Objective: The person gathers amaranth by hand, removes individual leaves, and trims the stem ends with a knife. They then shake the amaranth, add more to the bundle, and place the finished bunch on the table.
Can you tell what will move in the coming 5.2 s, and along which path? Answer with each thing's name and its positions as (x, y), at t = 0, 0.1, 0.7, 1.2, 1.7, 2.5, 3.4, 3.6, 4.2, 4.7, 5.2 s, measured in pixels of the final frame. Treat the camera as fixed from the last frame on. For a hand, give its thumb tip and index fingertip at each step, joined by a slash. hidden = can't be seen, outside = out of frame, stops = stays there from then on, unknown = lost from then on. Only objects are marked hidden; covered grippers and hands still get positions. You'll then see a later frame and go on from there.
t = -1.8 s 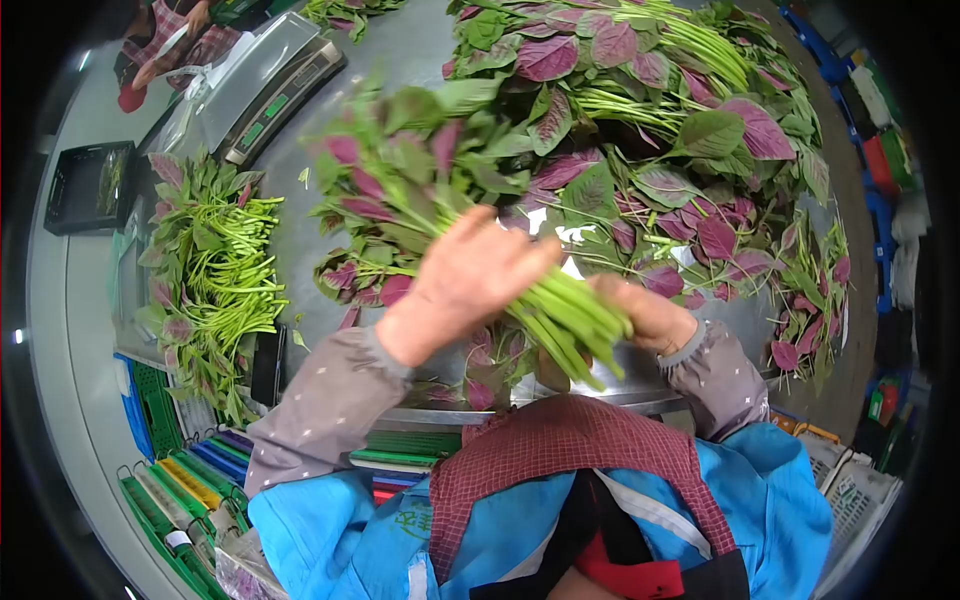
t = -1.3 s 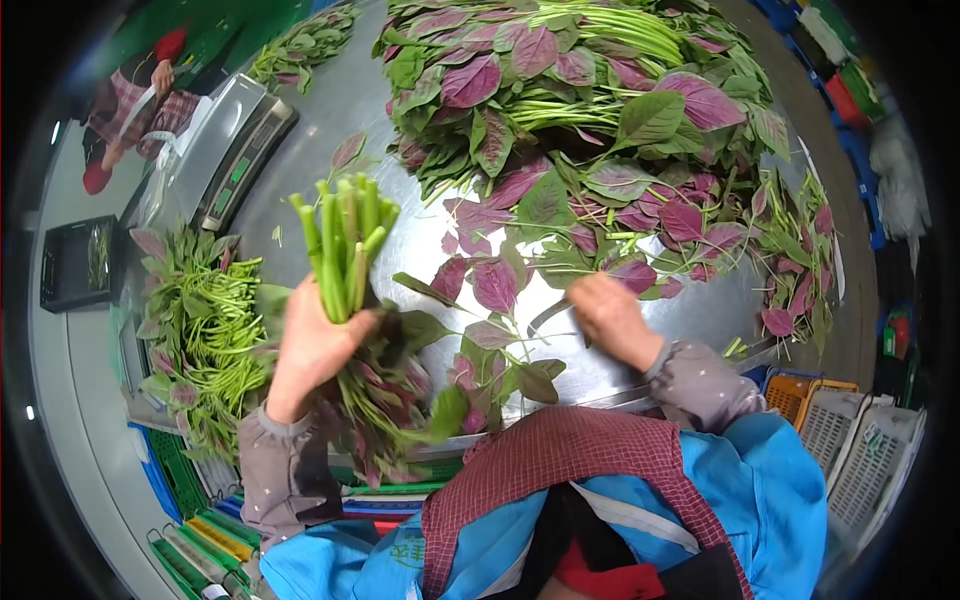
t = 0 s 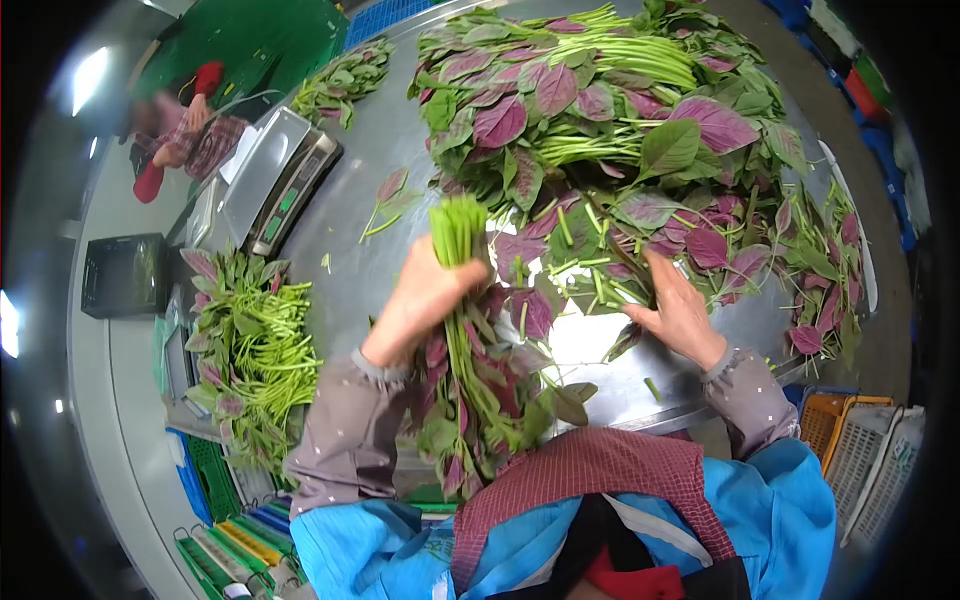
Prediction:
bunch of amaranth: (473, 345) (471, 329) (519, 300) (521, 309) (412, 324) (430, 350) (457, 345) (451, 346) (464, 341) (454, 340) (458, 332)
small knife: (636, 273) (666, 302) stops
left hand: (484, 271)/(482, 246) (486, 240)/(482, 205) (472, 293)/(435, 262) (544, 364)/(522, 304) (406, 340)/(396, 288) (406, 359)/(431, 309) (433, 371)/(451, 311) (424, 371)/(439, 313) (432, 364)/(455, 312) (426, 364)/(430, 306) (442, 358)/(417, 291)
right hand: (628, 310)/(641, 259) (577, 343)/(583, 251) (518, 311)/(507, 281) (534, 282)/(513, 264) (578, 323)/(575, 290) (519, 328)/(514, 267) (517, 316)/(528, 314) (612, 219)/(617, 211) (600, 193)/(606, 191) (576, 238)/(572, 242) (507, 332)/(508, 342)

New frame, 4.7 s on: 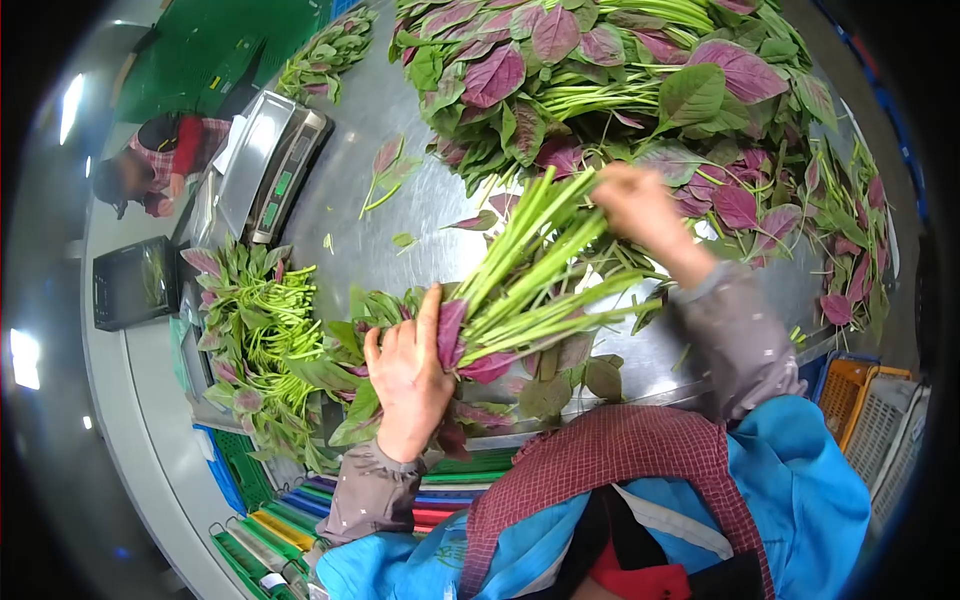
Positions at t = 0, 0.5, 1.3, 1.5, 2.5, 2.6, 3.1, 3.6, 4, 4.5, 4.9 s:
bunch of amaranth: (462, 322) (465, 314) (459, 310) (466, 317) (462, 336) (472, 333) (476, 337) (464, 355) (438, 365) (426, 389) (474, 310)
left hand: (435, 349)/(432, 288) (451, 343)/(416, 274) (454, 363)/(428, 309) (461, 370)/(436, 314) (468, 391)/(472, 352) (478, 387)/(479, 344) (483, 400)/(482, 343) (445, 428)/(470, 379) (431, 436)/(446, 378) (408, 395)/(448, 355) (409, 352)/(437, 298)
right hand: (592, 199)/(588, 204) (520, 311)/(523, 320) (528, 210)/(513, 170) (492, 232)/(477, 205) (607, 133)/(597, 125) (513, 238)/(517, 199) (542, 205)/(529, 196) (592, 188)/(585, 173) (679, 216)/(660, 193) (504, 291)/(497, 312) (544, 363)/(520, 385)

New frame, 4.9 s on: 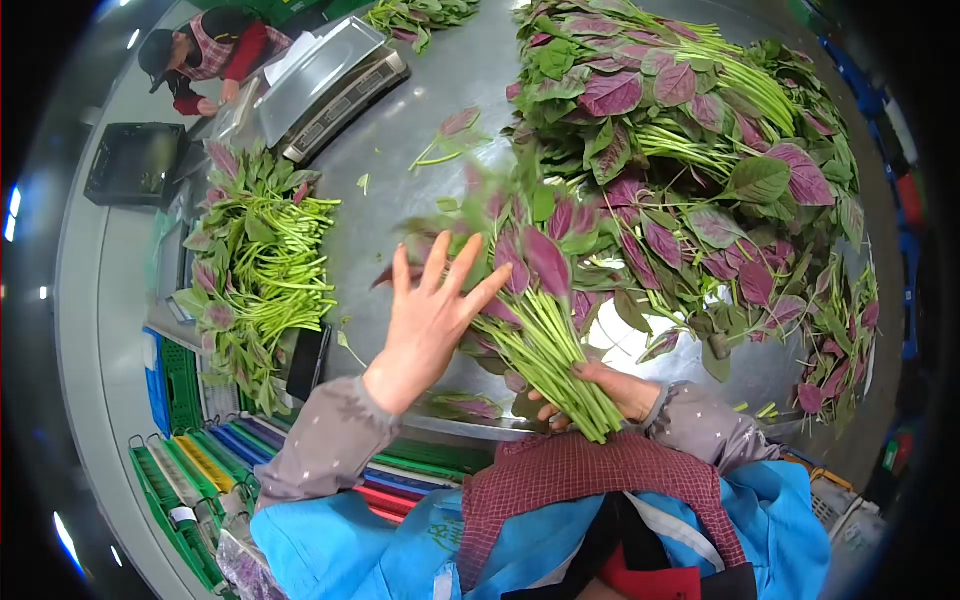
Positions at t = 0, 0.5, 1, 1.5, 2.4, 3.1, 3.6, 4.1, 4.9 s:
bunch of amaranth: (518, 292) (505, 298) (507, 298) (494, 272) (363, 180) (474, 270) (480, 270) stops
left hand: (446, 312)/(502, 266) (553, 381)/(563, 361) (536, 379)/(546, 362) (473, 371)/(491, 357) (417, 293)/(422, 283) (530, 353)/(541, 346) (538, 362)/(541, 342) (548, 366)/(550, 345) (551, 373)/(549, 349)
right hand: (575, 362)/(533, 379) (556, 426)/(549, 396) (551, 382)/(547, 371) (606, 336)/(606, 329) (598, 201)/(591, 207) (552, 363)/(544, 366) (555, 349)/(562, 350) (544, 292)/(549, 303) (554, 298)/(546, 283)

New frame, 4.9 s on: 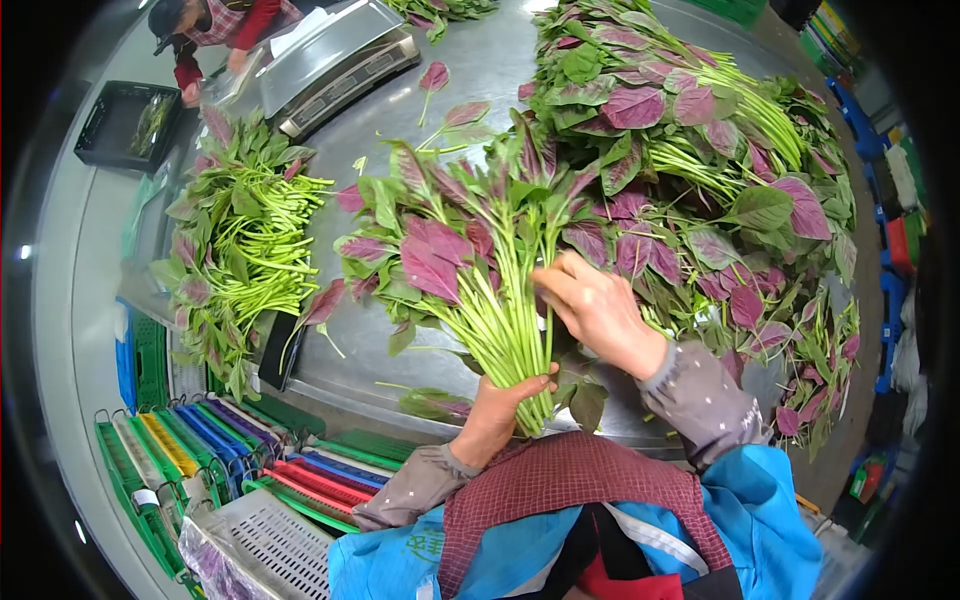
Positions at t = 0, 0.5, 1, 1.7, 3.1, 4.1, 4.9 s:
bunch of amaranth: (480, 270) (472, 266) (471, 264) (477, 259) (471, 247) (482, 267) (482, 261)
left hand: (544, 378)/(542, 354) (544, 375)/(540, 355) (554, 382)/(549, 363) (547, 382)/(540, 365) (534, 373)/(514, 336) (543, 380)/(539, 363) (542, 378)/(520, 343)
right hand: (557, 303)/(550, 287) (548, 409)/(550, 394) (518, 269)/(521, 272) (532, 326)/(527, 295) (506, 365)/(515, 305) (601, 256)/(597, 257) (509, 311)/(515, 296)

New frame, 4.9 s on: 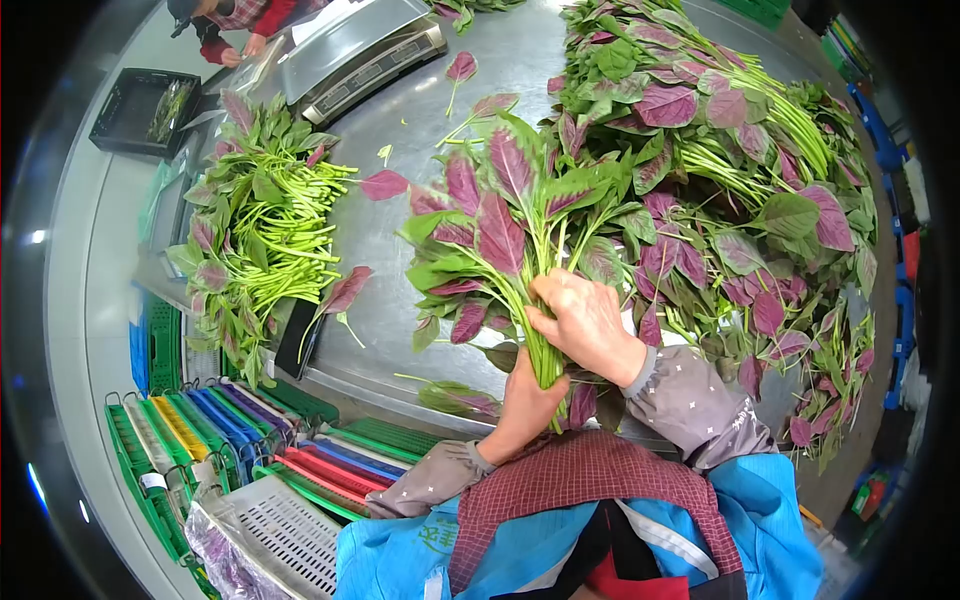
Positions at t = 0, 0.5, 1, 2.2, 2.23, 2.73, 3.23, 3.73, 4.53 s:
bunch of amaranth: (510, 255) (511, 257) (509, 229) (525, 277) (525, 276) (522, 275) (523, 267) (524, 268) (560, 258)
left hand: (566, 377)/(545, 340) (563, 369)/(549, 344) (557, 377)/(510, 320) (577, 387)/(577, 371) (577, 387)/(576, 370) (575, 383)/(571, 365) (577, 383)/(571, 369) (576, 380)/(566, 360) (578, 379)/(573, 367)
right hand: (537, 308)/(544, 293) (638, 354)/(618, 337) (540, 307)/(519, 297) (576, 330)/(593, 324) (574, 330)/(590, 324) (568, 354)/(580, 354) (584, 301)/(586, 288) (572, 329)/(575, 319) (584, 315)/(580, 309)

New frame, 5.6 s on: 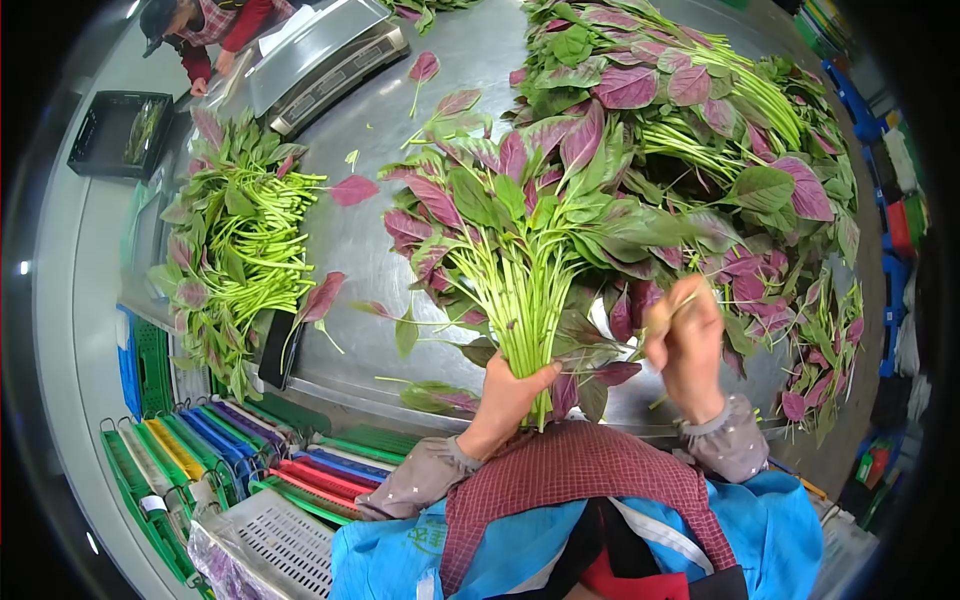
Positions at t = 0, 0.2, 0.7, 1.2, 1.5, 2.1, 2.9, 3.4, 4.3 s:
bunch of amaranth: (518, 255) (524, 249) (518, 251) (536, 262) (534, 266) (516, 249) (512, 246) (509, 240) (522, 231)
left hand: (557, 368)/(548, 351) (566, 370)/(550, 348) (554, 362)/(543, 348) (553, 371)/(556, 350) (566, 385)/(580, 364) (567, 381)/(564, 362) (563, 371)/(554, 358) (554, 358)/(547, 348) (562, 365)/(550, 350)
right hand: (640, 331)/(639, 326) (578, 322)/(587, 294) (685, 315)/(668, 304) (572, 315)/(558, 308) (573, 310)/(553, 307) (604, 263)/(609, 265) (575, 281)/(587, 273) (560, 413)/(559, 401) (568, 276)/(583, 261)

